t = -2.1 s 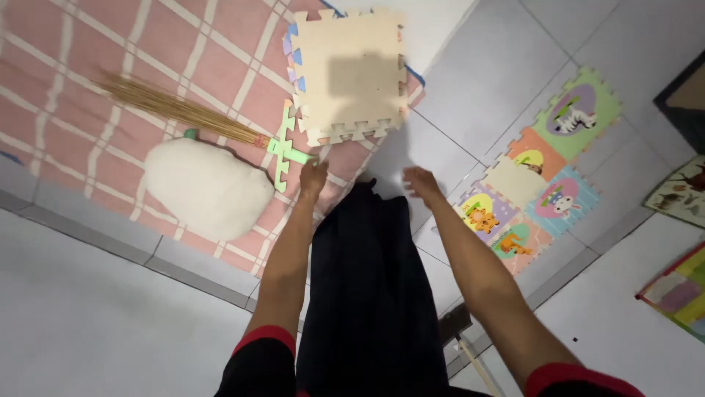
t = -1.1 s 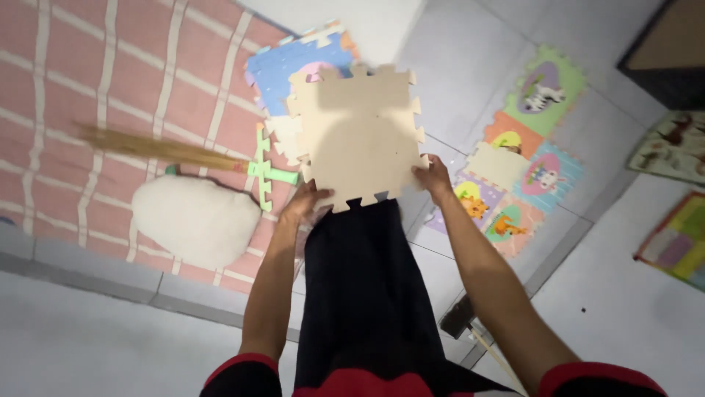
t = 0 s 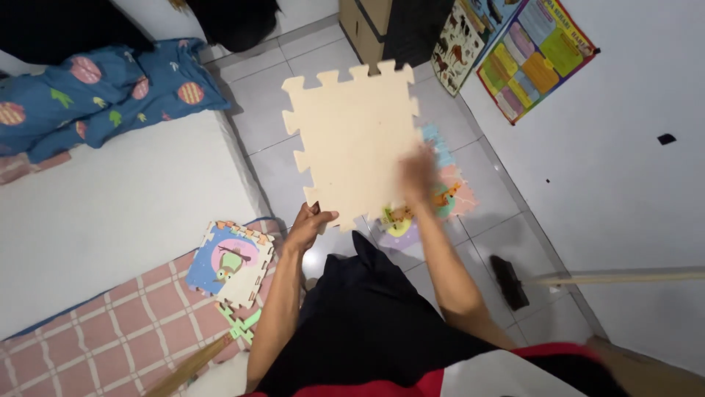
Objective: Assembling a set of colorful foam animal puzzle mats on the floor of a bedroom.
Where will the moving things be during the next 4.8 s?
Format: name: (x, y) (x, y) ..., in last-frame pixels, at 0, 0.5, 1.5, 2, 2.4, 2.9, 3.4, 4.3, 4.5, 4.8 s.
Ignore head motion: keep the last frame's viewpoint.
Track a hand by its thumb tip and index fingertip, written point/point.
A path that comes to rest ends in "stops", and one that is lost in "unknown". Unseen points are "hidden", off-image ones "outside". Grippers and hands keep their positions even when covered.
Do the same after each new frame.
yellow giraffe foam puzzle mat: (355, 143) (392, 150) (491, 119) (509, 145) (421, 198) (288, 147) (276, 128) (236, 116) (221, 126) (216, 117)
left hand: (337, 213)/(337, 206) (349, 214)/(353, 205) (412, 210)/(415, 184) (374, 158)/(374, 147) (363, 199)/(367, 193) (287, 189)/(290, 187) (268, 174)/(276, 174) (220, 148)/(222, 146) (203, 159)/(207, 153) (200, 160)/(202, 155)
right hand: (403, 166)/(406, 163) (461, 152)/(488, 152) (515, 187)/(519, 175) (560, 201)/(553, 189) (523, 201)/(498, 186) (387, 209)/(374, 202) (327, 183)/(327, 176) (267, 177)/(271, 176) (256, 180)/(261, 179) (257, 176)/(262, 176)

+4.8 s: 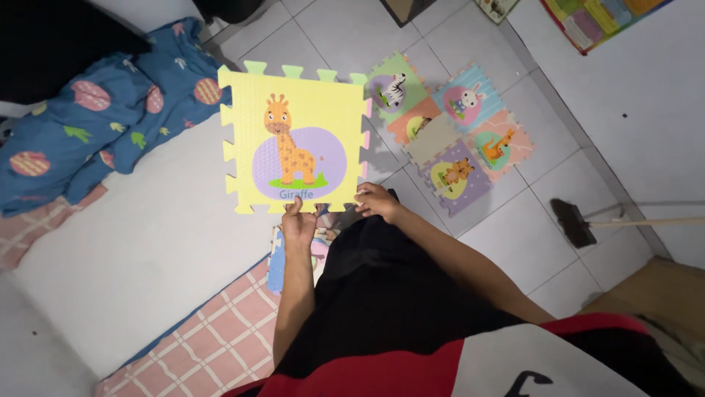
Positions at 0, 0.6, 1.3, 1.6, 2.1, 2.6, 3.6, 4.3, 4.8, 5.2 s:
yellow giraffe foam puzzle mat: (295, 140) (323, 166) (340, 172) (348, 157) (350, 126) (348, 124) (346, 116) (347, 125) (347, 124) (345, 116)
left hand: (298, 196)/(294, 188) (293, 201)/(291, 195) (310, 183)/(303, 188) (321, 159)/(312, 155) (333, 147)/(320, 144) (333, 140)/(323, 138) (330, 138)/(313, 131) (330, 139)/(315, 131) (329, 138)/(315, 131) (329, 137)/(317, 124)
right hand: (355, 196)/(354, 192) (384, 172)/(405, 162) (393, 171)/(398, 169) (395, 171)/(400, 160) (385, 131)/(391, 121) (381, 127)/(386, 113) (378, 124)/(380, 108) (388, 124)/(390, 112) (392, 127)/(389, 116) (384, 136)/(385, 119)

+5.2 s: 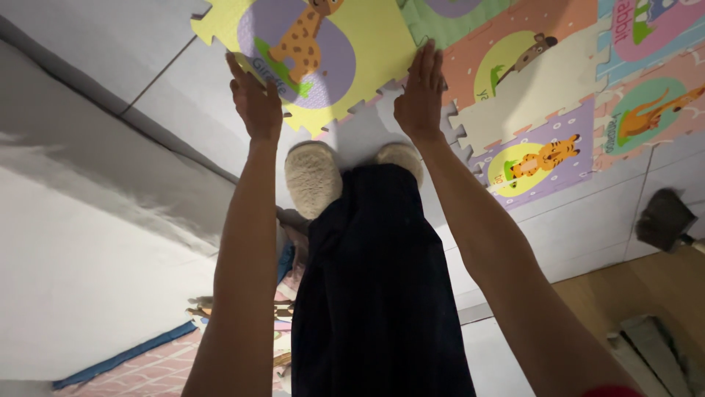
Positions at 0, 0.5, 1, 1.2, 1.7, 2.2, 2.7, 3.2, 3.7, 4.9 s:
yellow giraffe foam puzzle mat: (307, 40) (302, 37) (299, 39) (285, 39) stops
left hand: (268, 84)/(225, 54) (270, 86)/(224, 51) (282, 93)/(235, 63) (312, 121)/(268, 89) (357, 234)/(337, 174) unknown
right hand: (411, 97)/(423, 48) (394, 36)/outside (359, 1)/outside (381, 91)/(381, 49) (447, 219)/(456, 188) outside unknown

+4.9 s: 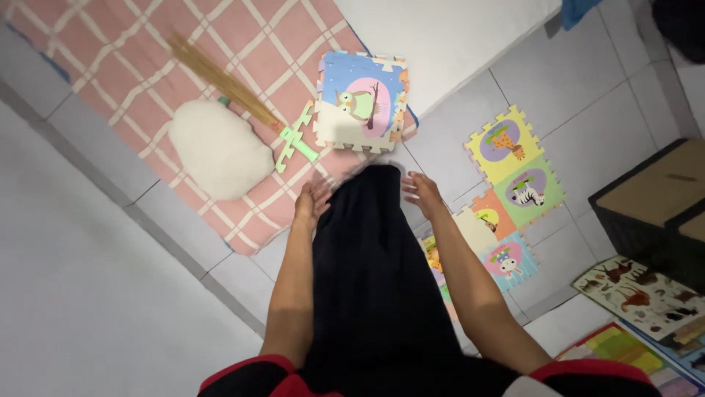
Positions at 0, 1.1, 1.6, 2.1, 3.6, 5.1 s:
blue and cream owl foam puzzle mat: (359, 103) (361, 107) (359, 119) (383, 103) (426, 346) outside
left hand: (307, 181)/(323, 178) (327, 145)/(323, 146) (326, 153)/(325, 147) (315, 127)/(322, 123) (416, 246)/(416, 227) unknown
right hand: (412, 174)/(406, 173) (391, 153)/(397, 150) (401, 166)/(402, 166) (440, 195)/(429, 190) (398, 370)/(404, 359) outside

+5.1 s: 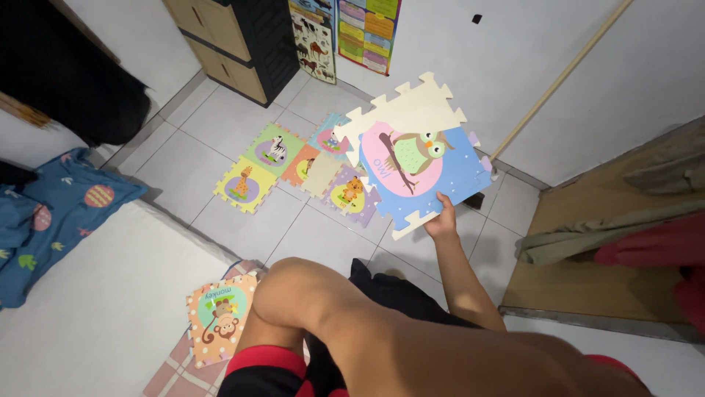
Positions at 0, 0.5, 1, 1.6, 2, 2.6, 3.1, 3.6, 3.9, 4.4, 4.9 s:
blue and cream owl foam puzzle mat: (413, 154) (414, 164) (412, 172) (386, 176) (369, 228) (343, 253) (328, 241) stops
right hand: (438, 191)/(428, 182) (439, 199)/(432, 191) (437, 205)/(427, 198) (413, 198)/(408, 197) (394, 235)/(391, 237) (384, 241)/(382, 235) (363, 231)/(361, 224) (362, 229)/(359, 221) (364, 233)/(361, 223) stops

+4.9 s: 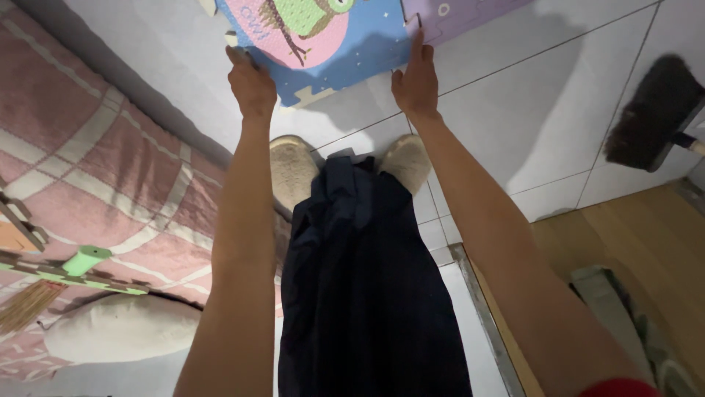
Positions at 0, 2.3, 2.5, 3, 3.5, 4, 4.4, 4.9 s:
blue and cream owl foam puzzle mat: (307, 20) (315, 7) (312, 4) (293, 5) stops
left hand: (260, 67)/(228, 46) (282, 63)/(233, 40) (293, 79)/(252, 54) (336, 166)/(310, 130) outside/(233, 376) unknown

